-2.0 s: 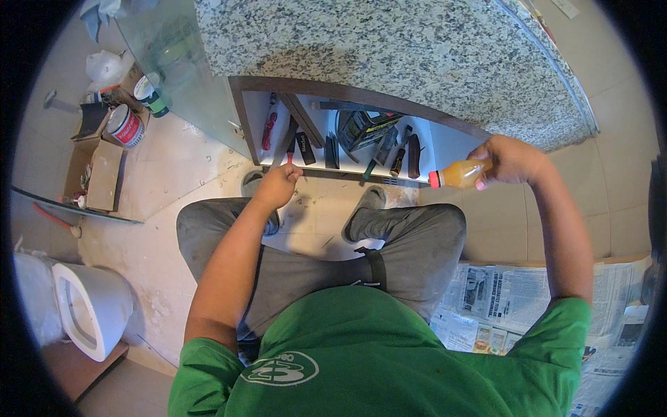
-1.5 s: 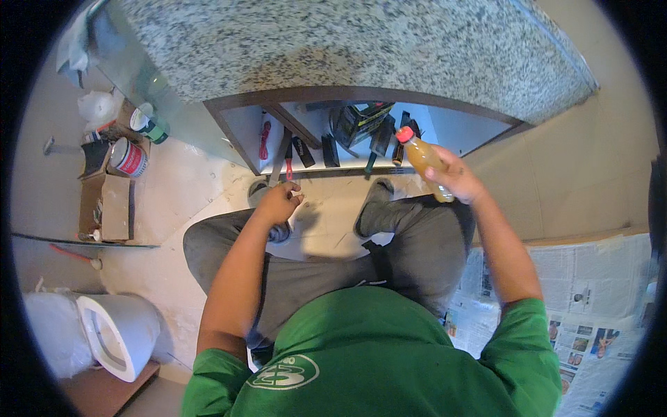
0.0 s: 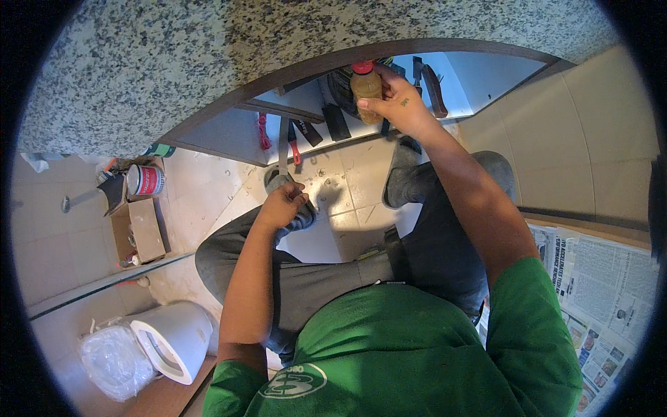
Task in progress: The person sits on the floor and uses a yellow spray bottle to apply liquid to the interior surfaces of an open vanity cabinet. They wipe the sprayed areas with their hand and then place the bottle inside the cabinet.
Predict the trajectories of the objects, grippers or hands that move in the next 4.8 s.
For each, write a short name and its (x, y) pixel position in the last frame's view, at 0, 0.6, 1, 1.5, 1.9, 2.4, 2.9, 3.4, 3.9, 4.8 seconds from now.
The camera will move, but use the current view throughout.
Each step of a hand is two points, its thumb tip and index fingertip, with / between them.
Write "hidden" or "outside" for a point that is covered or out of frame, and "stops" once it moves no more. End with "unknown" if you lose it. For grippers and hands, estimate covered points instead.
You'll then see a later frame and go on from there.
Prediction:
yellow liquid bottle with red cap: (367, 93) (359, 91) (363, 89) (355, 90) (336, 93) (351, 94) (382, 87) (358, 91) (335, 126) (403, 99)
right hand: (359, 103)/(360, 70) (351, 101)/(354, 69) (354, 97)/(358, 67) (346, 100)/(349, 71) (327, 103)/(331, 71) (343, 102)/(344, 72) (377, 88)/(383, 60) (349, 98)/(352, 70) (334, 144)/(330, 106) (388, 102)/(398, 80)

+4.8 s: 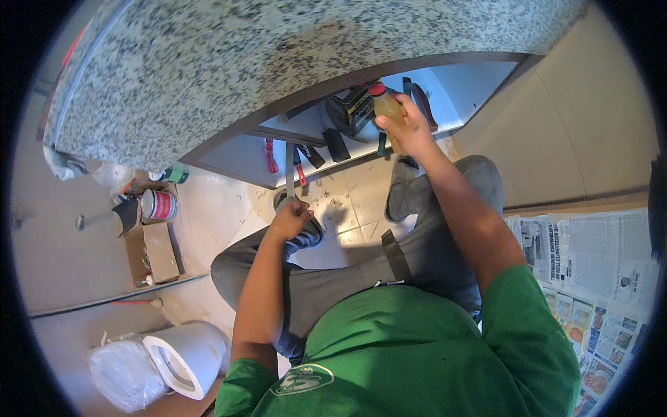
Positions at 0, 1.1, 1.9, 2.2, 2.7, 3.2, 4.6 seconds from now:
yellow liquid bottle with red cap: (390, 117) (378, 105) (402, 105) (394, 102) (377, 159) (371, 155) hidden
left hand: (311, 213)/(305, 208) (306, 220)/(303, 217) (311, 218)/(305, 217) (310, 220)/(305, 216) (333, 154)/(339, 159) (375, 99)/(364, 77) (417, 89)/(416, 69)
right hand: (376, 121)/(384, 100) (369, 113)/(372, 96) (389, 106)/(393, 91) (384, 101)/(387, 86) (376, 174)/(368, 159) (376, 176)/(365, 155) (362, 173)/(354, 158)

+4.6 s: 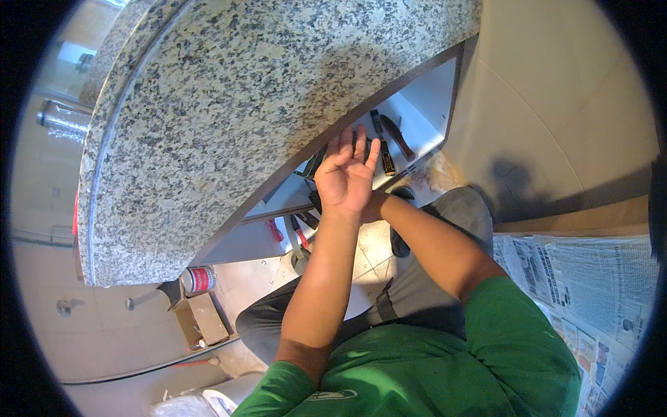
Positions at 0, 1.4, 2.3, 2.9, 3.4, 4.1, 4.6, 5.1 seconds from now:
yellow liquid bottle with red cap: hidden (426, 158) (432, 150) (446, 152) (427, 136) (387, 142) (375, 139) (365, 143)
left hand: (350, 149)/(347, 124) (320, 256)/(326, 265) (329, 262)/(329, 257) (332, 264)/(330, 258) (336, 267)/(334, 261) (335, 271)/(334, 267) stops
right hand: (354, 223)/(344, 209) (443, 186)/(438, 146) (456, 174)/(448, 138) (465, 171)/(452, 147) (431, 160)/(424, 133) (380, 153)/(378, 131) (368, 152)/(366, 127) (357, 154)/(355, 128)

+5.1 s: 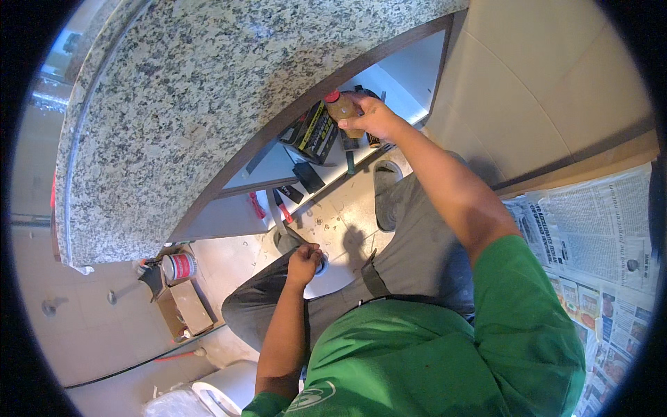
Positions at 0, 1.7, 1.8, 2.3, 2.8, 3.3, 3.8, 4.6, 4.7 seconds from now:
yellow liquid bottle with red cap: (345, 115) (356, 105) (349, 106) (347, 106) (353, 101) (328, 119) (347, 146) (427, 106) (433, 104)
left hand: (318, 252)/(317, 250) (320, 254)/(319, 252) (319, 256)/(318, 254) (319, 254)/(316, 252) (318, 253)/(317, 251) (318, 253)/(317, 253) (316, 252)/(318, 254) (332, 248)/(326, 253) (332, 248)/(326, 252)
right hand: (338, 125)/(334, 102) (346, 113)/(344, 91) (339, 118)/(337, 97) (338, 121)/(334, 98) (348, 109)/(346, 88) (327, 134)/(324, 113) (347, 164)/(340, 141) (445, 118)/(437, 96) (449, 115)/(443, 93)

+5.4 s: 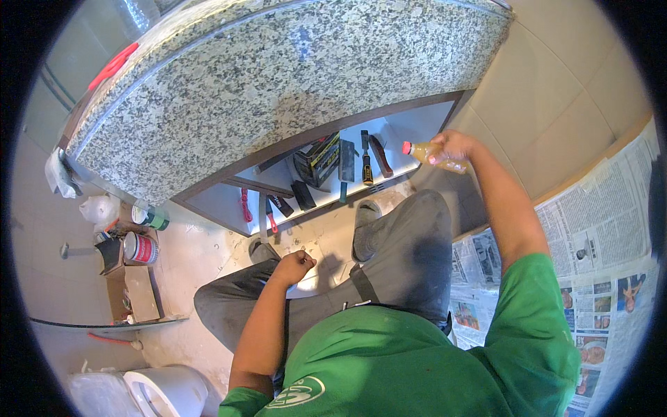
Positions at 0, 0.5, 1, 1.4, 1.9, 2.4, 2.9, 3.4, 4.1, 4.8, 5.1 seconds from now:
yellow liquid bottle with red cap: (432, 155) (438, 173) (444, 171) (439, 167) (423, 162) (405, 144) (400, 136) (387, 137) (380, 137) (396, 133) (399, 130)
right hand: (432, 165)/(428, 153) (441, 183)/(442, 169) (449, 181)/(452, 167) (436, 177)/(434, 166) (419, 165)/(416, 155) (396, 150)/(398, 138) (393, 142)/(395, 130) (383, 144)/(384, 130) (371, 144)/(372, 127) (391, 136)/(393, 125) (393, 132)/(396, 120)

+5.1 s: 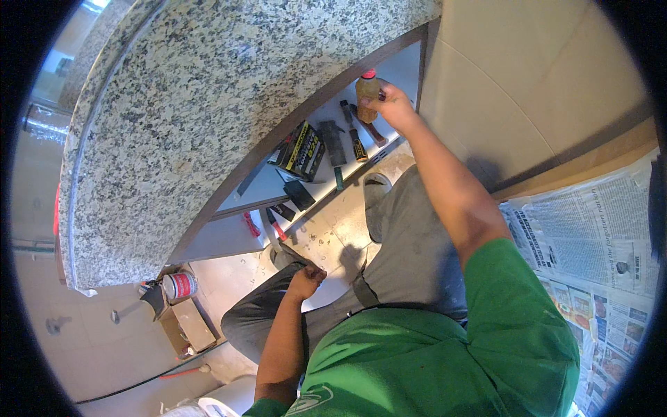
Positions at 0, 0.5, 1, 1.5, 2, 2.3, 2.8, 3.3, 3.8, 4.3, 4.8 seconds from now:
yellow liquid bottle with red cap: (368, 97) (393, 124) (416, 120) (424, 116) (416, 123) (436, 135) (435, 131) (426, 128) (398, 120) (380, 101) (374, 95)
right hand: (361, 102)/(361, 86) (395, 136)/(396, 119) (427, 129)/(427, 114) (435, 123)/(434, 106) (421, 137)/(419, 119) (441, 147)/(447, 127) (446, 141)/(444, 125) (431, 140)/(429, 127) (394, 129)/(390, 112) (375, 112)/(376, 96) (370, 105)/(370, 86)

